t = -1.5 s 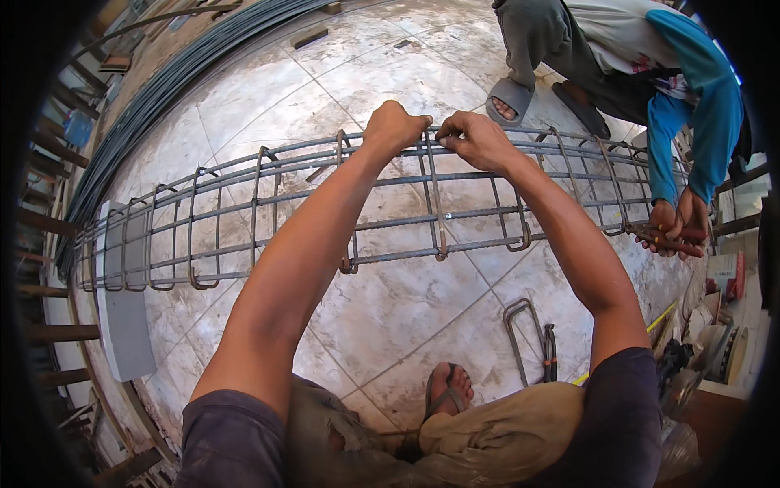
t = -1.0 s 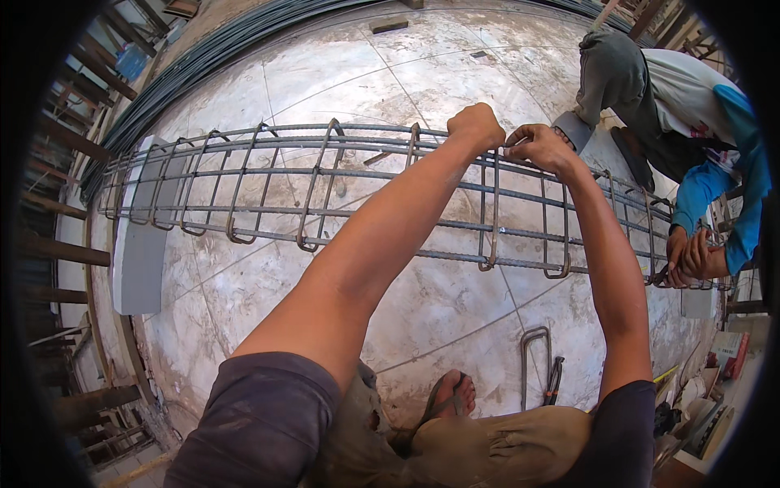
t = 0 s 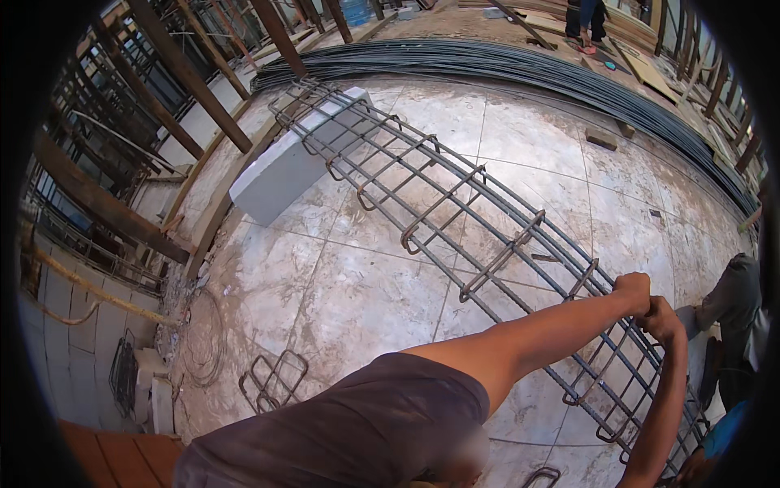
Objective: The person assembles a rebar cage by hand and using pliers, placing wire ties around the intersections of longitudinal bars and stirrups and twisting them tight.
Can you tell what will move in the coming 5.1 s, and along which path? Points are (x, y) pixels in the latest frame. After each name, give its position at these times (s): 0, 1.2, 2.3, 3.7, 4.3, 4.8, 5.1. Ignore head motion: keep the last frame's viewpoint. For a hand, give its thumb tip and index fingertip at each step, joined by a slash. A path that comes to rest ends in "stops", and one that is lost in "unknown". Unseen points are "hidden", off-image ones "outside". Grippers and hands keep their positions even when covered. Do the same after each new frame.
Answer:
thin tie wire: hidden (634, 307) (644, 281) (640, 295) (644, 271) (651, 275) (663, 282)
left hand: (640, 310)/(635, 297) (635, 307)/(625, 303) (644, 288)/(643, 285) (640, 296)/(630, 294) (640, 301)/(637, 295) (649, 283)/(639, 269) (681, 274)/(679, 259)
right hand: (638, 322)/(639, 316) (641, 310)/(639, 299) (636, 299)/(643, 296) (640, 308)/(644, 309) (669, 301)/(678, 297) outside outside

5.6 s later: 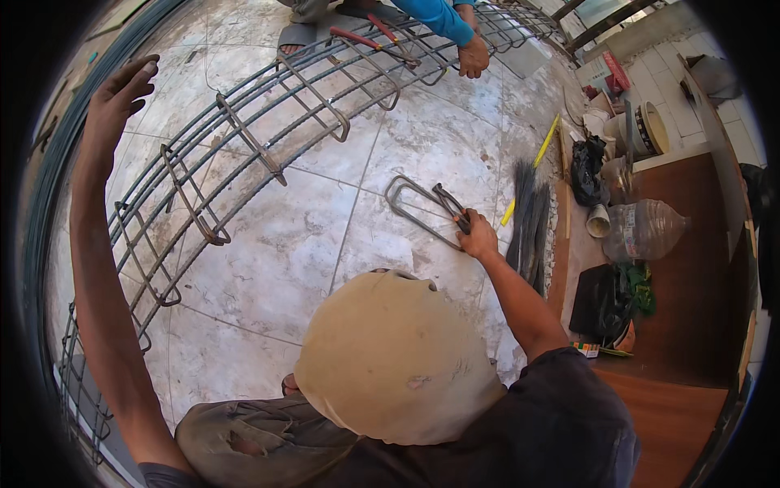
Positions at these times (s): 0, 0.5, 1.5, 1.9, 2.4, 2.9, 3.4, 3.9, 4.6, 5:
black tying pliers: (453, 209) (385, 161) (241, 42) (236, 50) (225, 50) (208, 70) (205, 76) (205, 80) (200, 75) (196, 71)
left hand: (151, 64)/(155, 58) (353, 162)/(333, 91) (216, 104)/(210, 105) (222, 107)/(220, 110) (222, 108)/(217, 107) (230, 119)/(229, 118) (225, 121)/(222, 122) (223, 123)/(223, 122) (188, 103)/(185, 100) (192, 30)/(186, 51)
right hand: (460, 234)/(468, 214) (454, 175)/(434, 134) (236, 19)/(235, 27) (238, 23)/(231, 35) (230, 24)/(220, 36) (196, 52)/(198, 66) (192, 65)/(196, 77) (189, 72)/(193, 83) (184, 72)/(193, 83) (174, 76)/(193, 64)

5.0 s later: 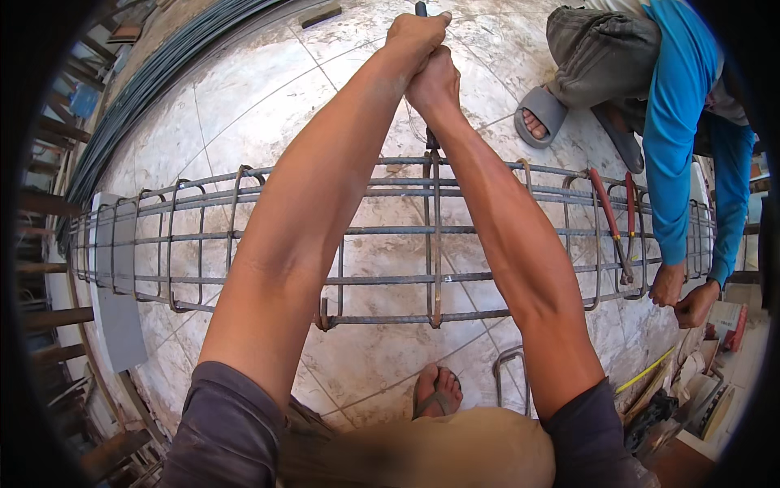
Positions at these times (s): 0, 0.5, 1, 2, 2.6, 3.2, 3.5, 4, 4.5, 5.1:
black tying pliers: (427, 76) (420, 98) (433, 98) (412, 67) (419, 103) (419, 69) (429, 84) (428, 92) (434, 97) (428, 87)
left hand: (448, 16)/(427, 34) (425, 37)/(434, 50) (394, 141)/(403, 129) (433, 26)/(368, 17) (421, 63)/(392, 54) outside (455, 17)/(435, 31) (404, 154)/(419, 150) (416, 157)/(427, 164) (454, 41)/(415, 39)
right hand: (396, 60)/(427, 59) (395, 93)/(405, 91) (410, 88)/(419, 94) (396, 79)/(424, 73) (396, 95)/(402, 97) (397, 71)/(418, 64) (408, 76)/(416, 92) (405, 85)/(409, 95) (411, 88)/(415, 95) (400, 77)/(413, 91)

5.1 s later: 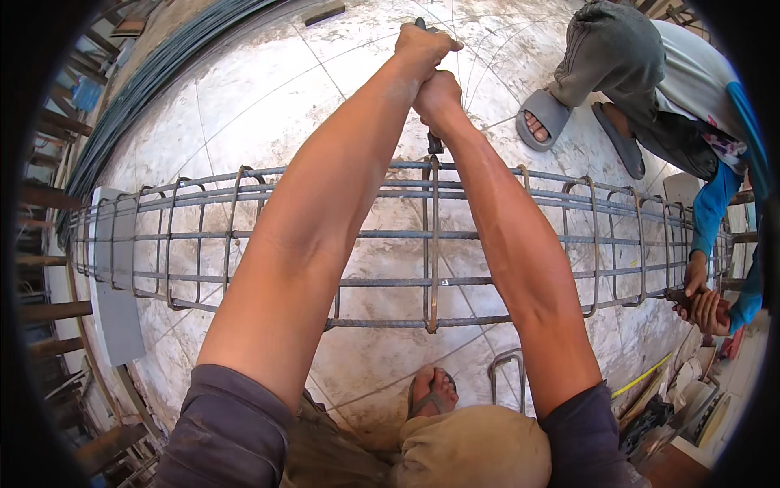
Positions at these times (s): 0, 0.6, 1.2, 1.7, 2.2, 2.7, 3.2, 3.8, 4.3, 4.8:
black tying pliers: (430, 88) (419, 72) (421, 74) (434, 66) (461, 6) hidden hidden (511, 377) (504, 371) (504, 371)
thin tie wire: hidden hidden hidden hidden (449, 40) outside (528, 159) (189, 18) hidden hidden
thin tie wire: (485, 67) (485, 67) (485, 67) (485, 67) (485, 67) (485, 67) (485, 67) (485, 67) (485, 67) (449, 101)
left hand: (457, 42)/(418, 39) (442, 20)/(437, 24) (425, 3)/(441, 26) outside/(410, 10) (453, 137)/(419, 6) outside (455, 160)/(441, 94) (162, 40)/(182, 33) (106, 219)/(116, 210) (115, 329)/(119, 323)
right hand: (401, 77)/(415, 92) (394, 74)/(412, 84) (410, 86)/(422, 88) (414, 71)/(428, 74) outside unknown

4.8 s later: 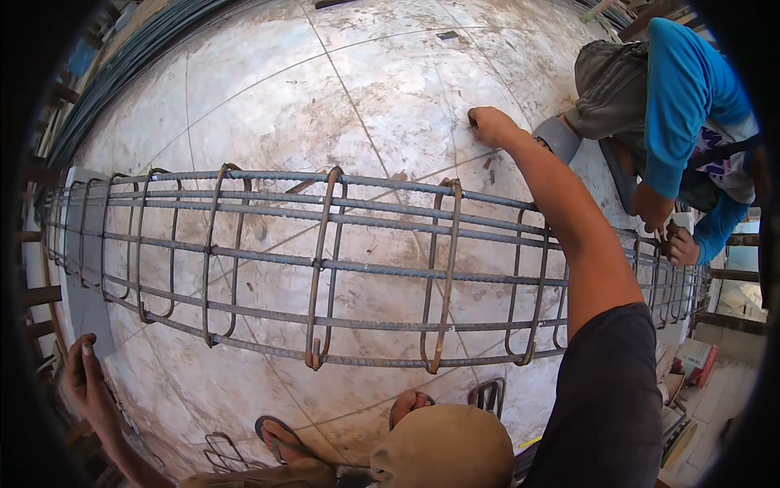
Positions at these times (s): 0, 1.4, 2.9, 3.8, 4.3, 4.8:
thin tie wire: (469, 120) (430, 156) hidden hidden hidden hidden
left hand: (85, 346)/(90, 337) (111, 339)/(117, 332) unknown
right hand: (479, 131)/(477, 127) (431, 164)/(440, 160) (95, 372)/(125, 324) unknown

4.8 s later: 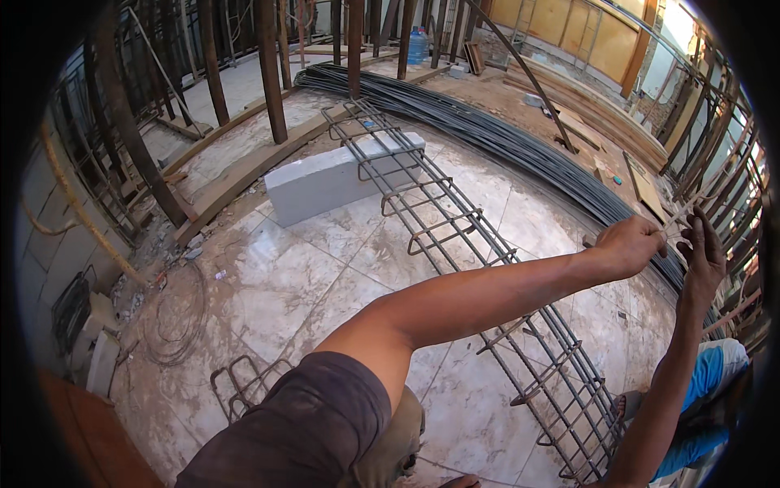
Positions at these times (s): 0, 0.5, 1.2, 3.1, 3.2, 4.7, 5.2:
thin tie wire: (670, 232) (664, 242) hidden (570, 387) (570, 387) (519, 417) (527, 425)
thin tie wire: (675, 234) (665, 246) hidden (573, 388) (574, 387) (510, 419) (518, 426)
left hand: (663, 238)/(657, 256) (672, 240)/(673, 246) (638, 245)/(635, 248) (554, 393)/(547, 393) (553, 394)/(547, 394) (570, 405)/(569, 409) (573, 409)/(569, 415)
right hand: (699, 224)/(699, 209) (687, 208)/(681, 189) (676, 256)/(671, 248) (579, 391)/(580, 396) (579, 391)/(580, 395) (592, 397)/(592, 398) (591, 406)/(592, 403)

